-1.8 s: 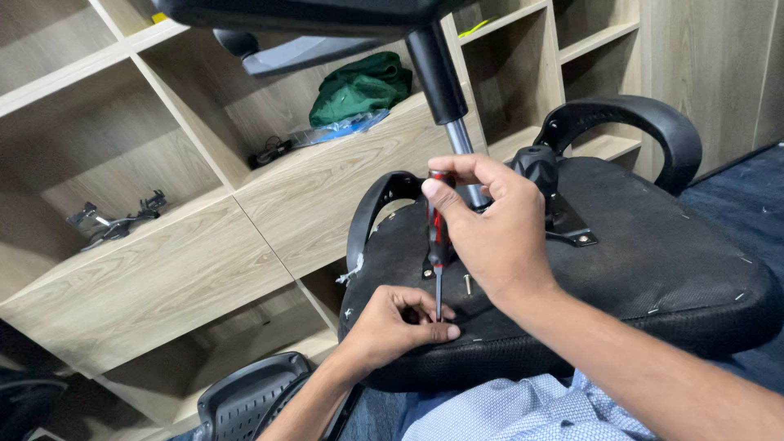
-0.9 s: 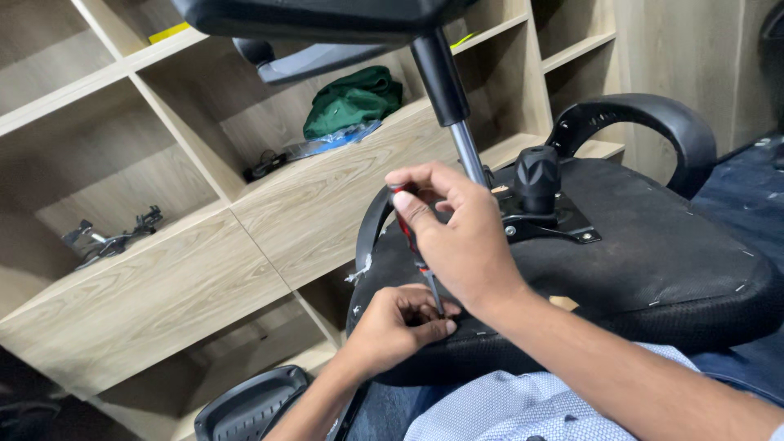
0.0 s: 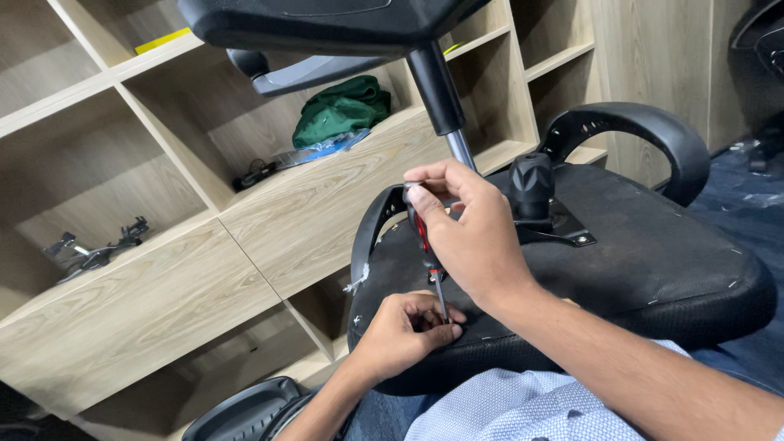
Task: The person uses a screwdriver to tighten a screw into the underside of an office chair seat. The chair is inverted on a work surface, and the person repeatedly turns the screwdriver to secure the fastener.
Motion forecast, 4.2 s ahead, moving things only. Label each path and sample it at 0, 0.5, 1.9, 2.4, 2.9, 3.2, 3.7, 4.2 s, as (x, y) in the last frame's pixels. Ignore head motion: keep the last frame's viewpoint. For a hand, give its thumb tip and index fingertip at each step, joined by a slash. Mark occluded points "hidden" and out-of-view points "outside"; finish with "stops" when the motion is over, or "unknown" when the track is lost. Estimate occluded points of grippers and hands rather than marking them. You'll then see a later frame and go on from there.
left hand: (459, 334)/(460, 325) (462, 329)/(440, 333) (464, 335)/(456, 338) (465, 337)/(450, 342) (466, 338)/(465, 335) (466, 338)/(465, 334) (468, 336)/(468, 330) (468, 335)/(462, 337)
right hand: (413, 195)/(410, 185) (419, 198)/(419, 185) (425, 195)/(422, 178) (411, 206)/(427, 193) (427, 200)/(422, 188) (417, 203)/(430, 192) (424, 199)/(420, 186) (422, 202)/(422, 191)

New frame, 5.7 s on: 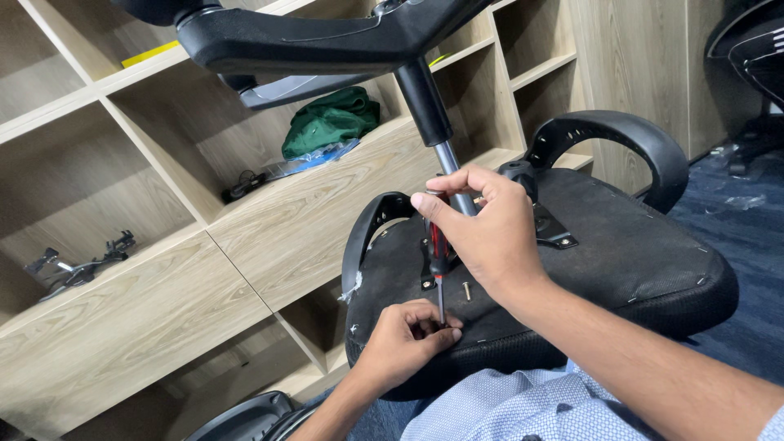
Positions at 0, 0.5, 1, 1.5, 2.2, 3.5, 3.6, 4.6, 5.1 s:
left hand: (458, 336)/(455, 331) (459, 334)/(454, 334) (460, 334)/(450, 334) (459, 335)/(451, 338) (460, 335)/(456, 333) (460, 334)/(444, 342) (460, 332)/(438, 344) (460, 333)/(452, 336) (459, 331)/(444, 339)
right hand: (419, 201)/(427, 194) (424, 199)/(436, 192) (432, 193)/(433, 177) (419, 201)/(429, 196) (417, 201)/(433, 193) (415, 206)/(417, 192) stops

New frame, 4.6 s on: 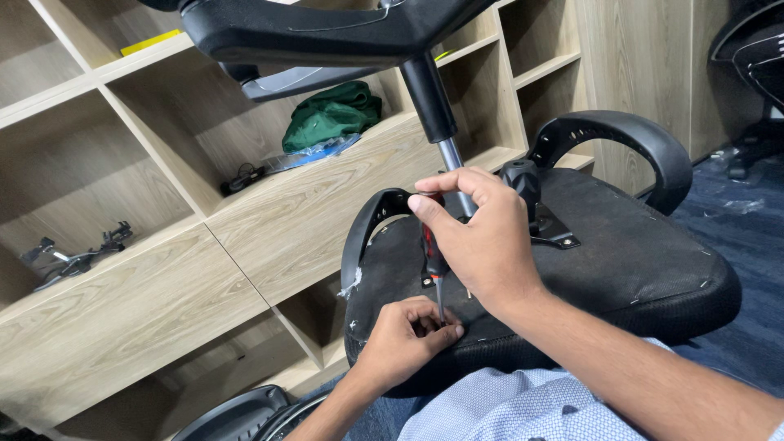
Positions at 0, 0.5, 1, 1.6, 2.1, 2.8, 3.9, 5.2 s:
left hand: (460, 333)/(452, 336) (460, 331)/(444, 339) (461, 331)/(445, 340) (461, 333)/(455, 332) (460, 330)/(435, 341) (460, 330)/(450, 335) stops
right hand: (414, 201)/(417, 194) (420, 201)/(420, 193) (411, 197)/(415, 184) (404, 214)/(415, 198) (423, 201)/(414, 186) (424, 203)/(423, 186) (418, 200)/(411, 187) (412, 206)/(424, 193)

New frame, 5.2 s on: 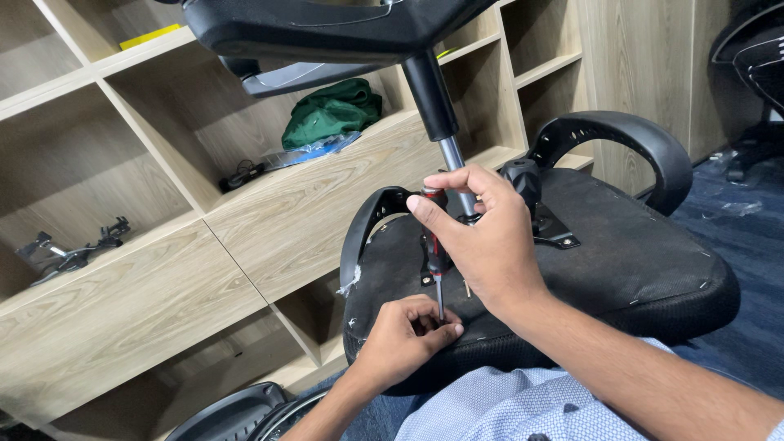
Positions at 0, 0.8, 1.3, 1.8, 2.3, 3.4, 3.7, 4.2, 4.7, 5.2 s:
right hand: (414, 204)/(426, 192) (418, 203)/(429, 196) (430, 198)/(425, 186) (416, 207)/(431, 195) (426, 197)/(421, 180) (415, 196)/(427, 187) (422, 192)/(423, 172) (415, 208)/(432, 196) (424, 194)/(423, 182) (418, 200)/(421, 191)

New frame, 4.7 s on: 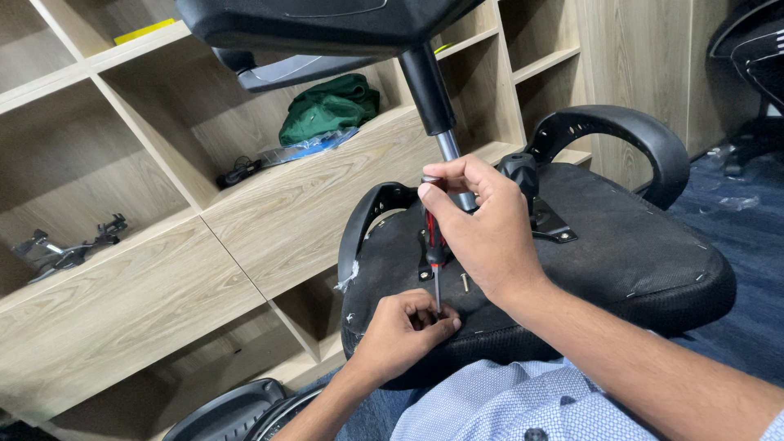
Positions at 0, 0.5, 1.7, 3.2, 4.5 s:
right hand: (422, 188)/(422, 176) (416, 194)/(420, 185) (406, 190)/(419, 182) (419, 188)/(416, 178) (412, 187)/(422, 187)

